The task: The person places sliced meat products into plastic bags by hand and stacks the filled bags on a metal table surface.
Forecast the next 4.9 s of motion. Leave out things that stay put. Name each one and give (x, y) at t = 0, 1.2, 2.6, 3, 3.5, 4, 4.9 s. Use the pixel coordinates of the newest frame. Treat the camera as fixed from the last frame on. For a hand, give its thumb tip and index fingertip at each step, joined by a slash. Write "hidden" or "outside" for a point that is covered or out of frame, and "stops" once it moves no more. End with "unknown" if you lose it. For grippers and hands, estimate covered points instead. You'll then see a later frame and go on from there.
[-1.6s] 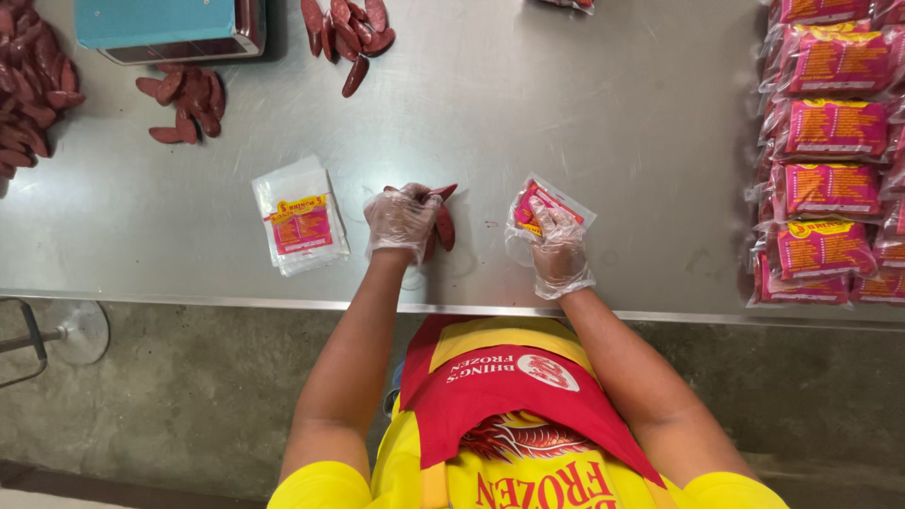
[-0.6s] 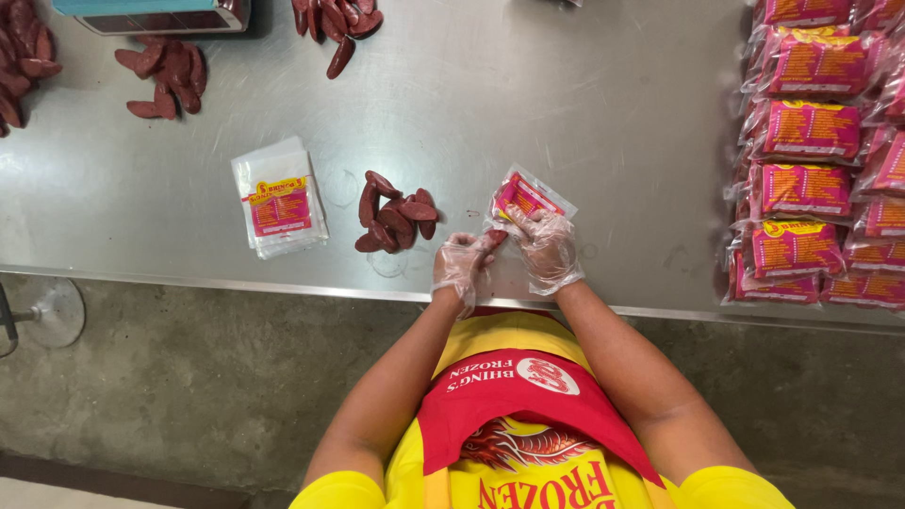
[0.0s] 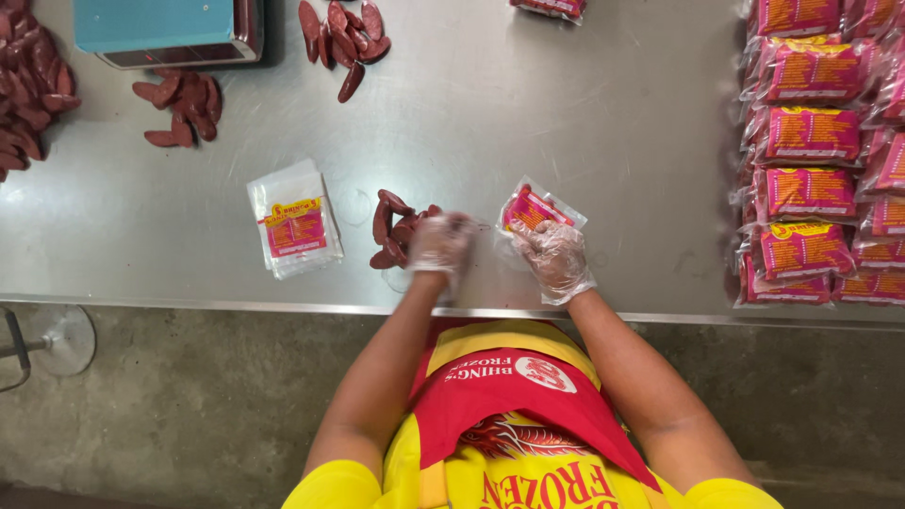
pink and yellow printed plastic bag: (539, 216) (539, 222) (545, 239) (539, 238) (528, 233) (515, 225) (525, 244)
red meat slice: hidden hidden hidden (459, 218) (502, 265) hidden hidden
left hand: (468, 224)/(463, 223) (506, 261)/(504, 259) (427, 241)/(433, 226) (461, 223)/(461, 221) (493, 272)/(487, 263) (507, 262)/(507, 256) (381, 236)/(380, 208)
right hand: (517, 244)/(514, 226) (540, 257)/(541, 220) (568, 259)/(564, 242) (557, 254)/(547, 252) (548, 247)/(536, 239) (491, 226)/(470, 211) (520, 226)/(512, 216)

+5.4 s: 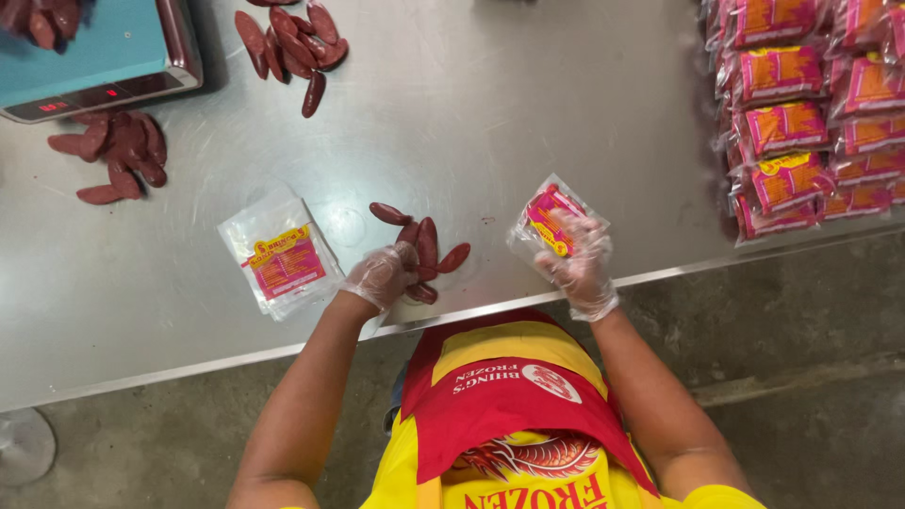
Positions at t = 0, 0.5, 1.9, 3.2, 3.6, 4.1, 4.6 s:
red meat slice: (404, 257) (516, 257) hidden hidden hidden hidden hidden
red meat slice: (420, 293) (420, 293) hidden (529, 265) hidden hidden hidden
left hand: (417, 278)/(415, 265) (510, 263)/(500, 270) (446, 281)/(453, 263) (531, 257)/(519, 264) (533, 235)/(532, 227) (530, 223)/(534, 213) (536, 219)/(546, 212)
right hand: (535, 259)/(553, 213) (545, 254)/(544, 229) (539, 250)/(535, 223) stops

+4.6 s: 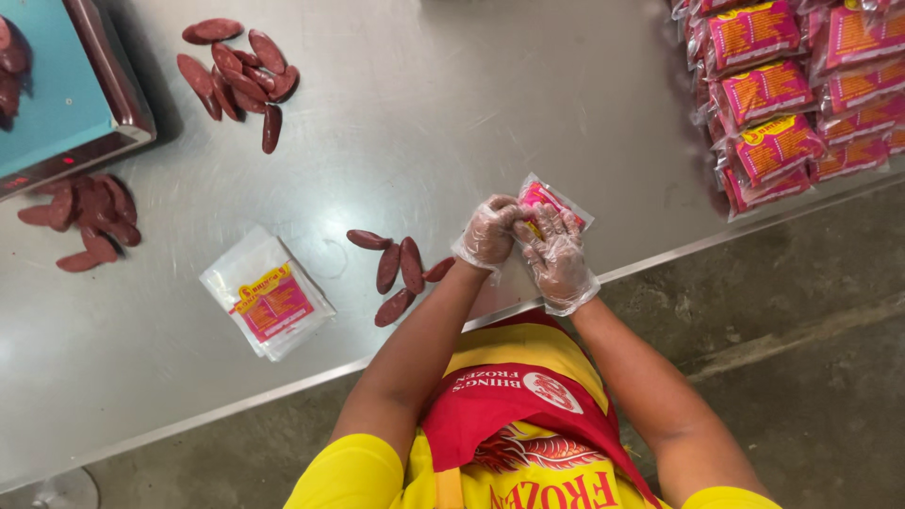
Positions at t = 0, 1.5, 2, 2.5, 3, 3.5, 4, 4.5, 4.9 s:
red meat slice: (368, 239) (413, 225) hidden hidden hidden hidden hidden hidden hidden
red meat slice: (438, 270) (438, 270) (438, 270) (456, 263) (472, 257) hidden hidden hidden hidden
red meat slice: (387, 267) (387, 267) (387, 267) (387, 267) (387, 267) (387, 267) (387, 267) (396, 242) (447, 244)
left hand: (519, 221)/(528, 212) (407, 214)/(411, 210) (531, 240)/(527, 238) (491, 243)/(500, 245) (476, 273)/(466, 257) (544, 242)/(542, 231) (503, 255)/(505, 243) (405, 256)/(393, 232) (458, 258)/(453, 254)
right hand: (525, 247)/(517, 221) (539, 251)/(545, 229) (542, 249)/(544, 236) (546, 249)/(547, 242) (537, 253)/(545, 220) (547, 252)/(545, 222) (543, 250)/(539, 223) (542, 252)/(546, 223) (545, 249)/(549, 234)

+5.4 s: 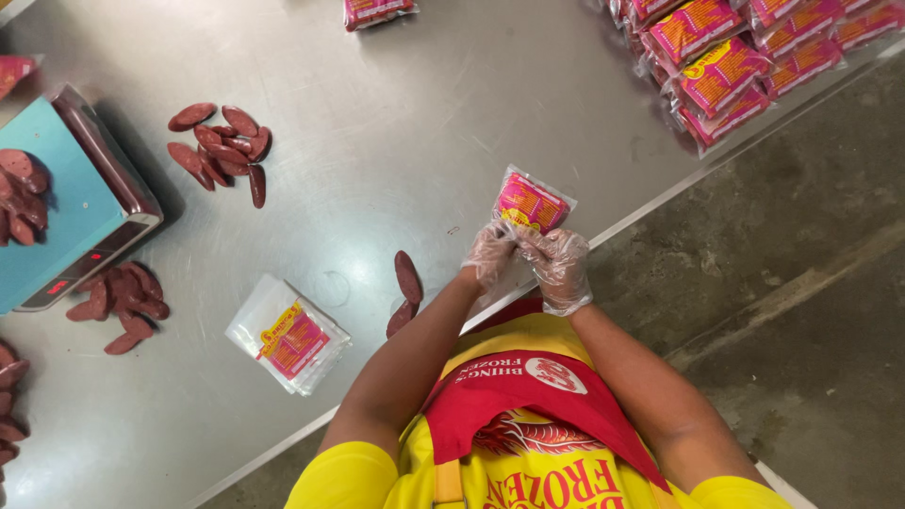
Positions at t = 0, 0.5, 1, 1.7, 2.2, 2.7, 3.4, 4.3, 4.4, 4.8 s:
red meat slice: (407, 276) (406, 257) (470, 254) hidden hidden hidden hidden hidden hidden hidden
red meat slice: (402, 318) (402, 318) (402, 318) (402, 318) (402, 318) (412, 310) (427, 299) hidden hidden hidden
left hand: (517, 236)/(522, 237) (429, 265)/(409, 255) (467, 261)/(468, 249) (534, 240)/(535, 244) (537, 240)/(538, 240) (459, 256)/(464, 252) (422, 313)/(433, 285) (519, 229)/(521, 223) (516, 237)/(515, 227) (496, 228)/(494, 221)
right hand: (522, 246)/(521, 231) (536, 244)/(532, 212) (527, 248)/(529, 230) (535, 254)/(532, 239) (535, 257)/(530, 245) (520, 258)/(538, 214) (530, 239)/(544, 203) (523, 255)/(519, 240) (521, 257)/(516, 241) (542, 253)/(550, 208)

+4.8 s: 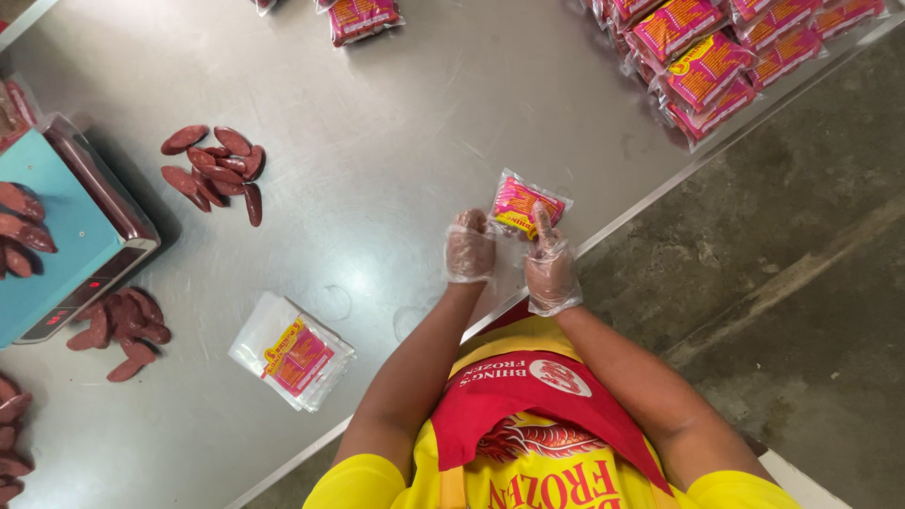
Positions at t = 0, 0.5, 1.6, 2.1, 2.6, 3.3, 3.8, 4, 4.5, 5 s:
pink and yellow printed plastic bag: (527, 208) (514, 219) (535, 205) (523, 211) (482, 276) (409, 268) (460, 285) (466, 283) (459, 285) (458, 247)
left hand: (488, 227)/(486, 221) (514, 246)/(528, 211) (543, 233)/(516, 194) (512, 196)/(520, 206) (470, 279)/(489, 255) (383, 252)/(397, 235) (446, 288)/(455, 288) (445, 272)/(451, 279) (449, 296)/(446, 265) (450, 261)/(443, 252)
right hand: (534, 249)/(539, 203) (545, 252)/(546, 206) (559, 191)/(530, 178) (556, 181)/(522, 177) (464, 245)/(442, 262) (424, 240)/(420, 235) (481, 283)/(478, 279) (481, 265)/(470, 242) (468, 242)/(458, 226) (470, 256)/(455, 233)

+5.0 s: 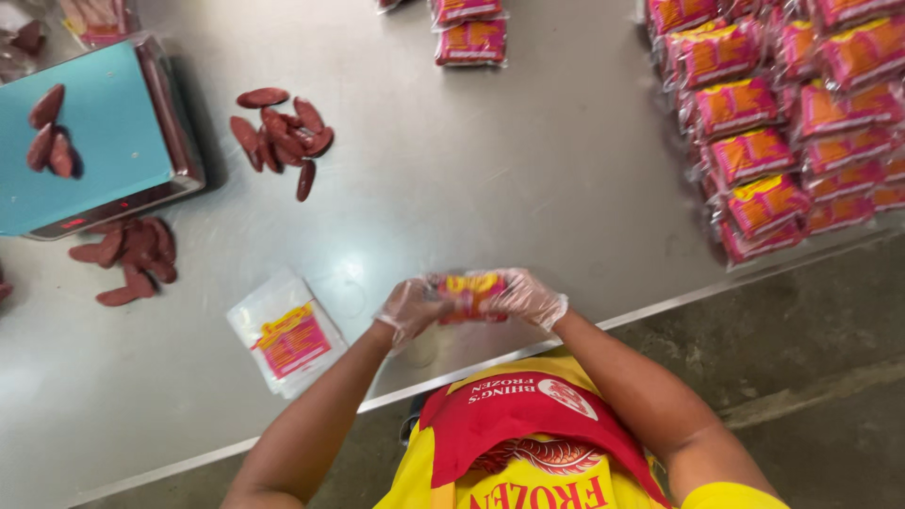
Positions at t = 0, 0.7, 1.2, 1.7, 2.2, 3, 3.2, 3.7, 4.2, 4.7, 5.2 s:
pink and yellow printed plastic bag: (472, 296) outside outside outside outside hidden hidden hidden hidden hidden hidden
pink and yellow printed plastic bag: (287, 335) (287, 335) (287, 335) (287, 335) (287, 335) (287, 335) (287, 335) (292, 429) (309, 423) (323, 447) (345, 472)
bunch of red meat slices: (281, 136) (281, 136) (281, 136) (281, 136) (271, 117) (410, 330) (437, 324) (427, 350) (445, 336) stops
left hand: (461, 306)/(453, 295) outside (596, 62)/(585, 71) (299, 143)/(271, 145) (318, 106)/(294, 116) (383, 284)/(363, 268) (446, 298)/(427, 282) (386, 395)/(353, 377) (361, 376)/(361, 379) (333, 380)/(335, 372) (392, 358)/(394, 356)
right hand: (479, 306)/(468, 279) (644, 262)/(637, 255) (643, 252)/(642, 249) (647, 247)/(648, 223) (653, 249)/(657, 228) (589, 271)/(597, 253) (473, 301)/(476, 272) (431, 333)/(428, 314) (394, 366)/(385, 340) (387, 378)/(388, 376) (401, 368)/(389, 364)

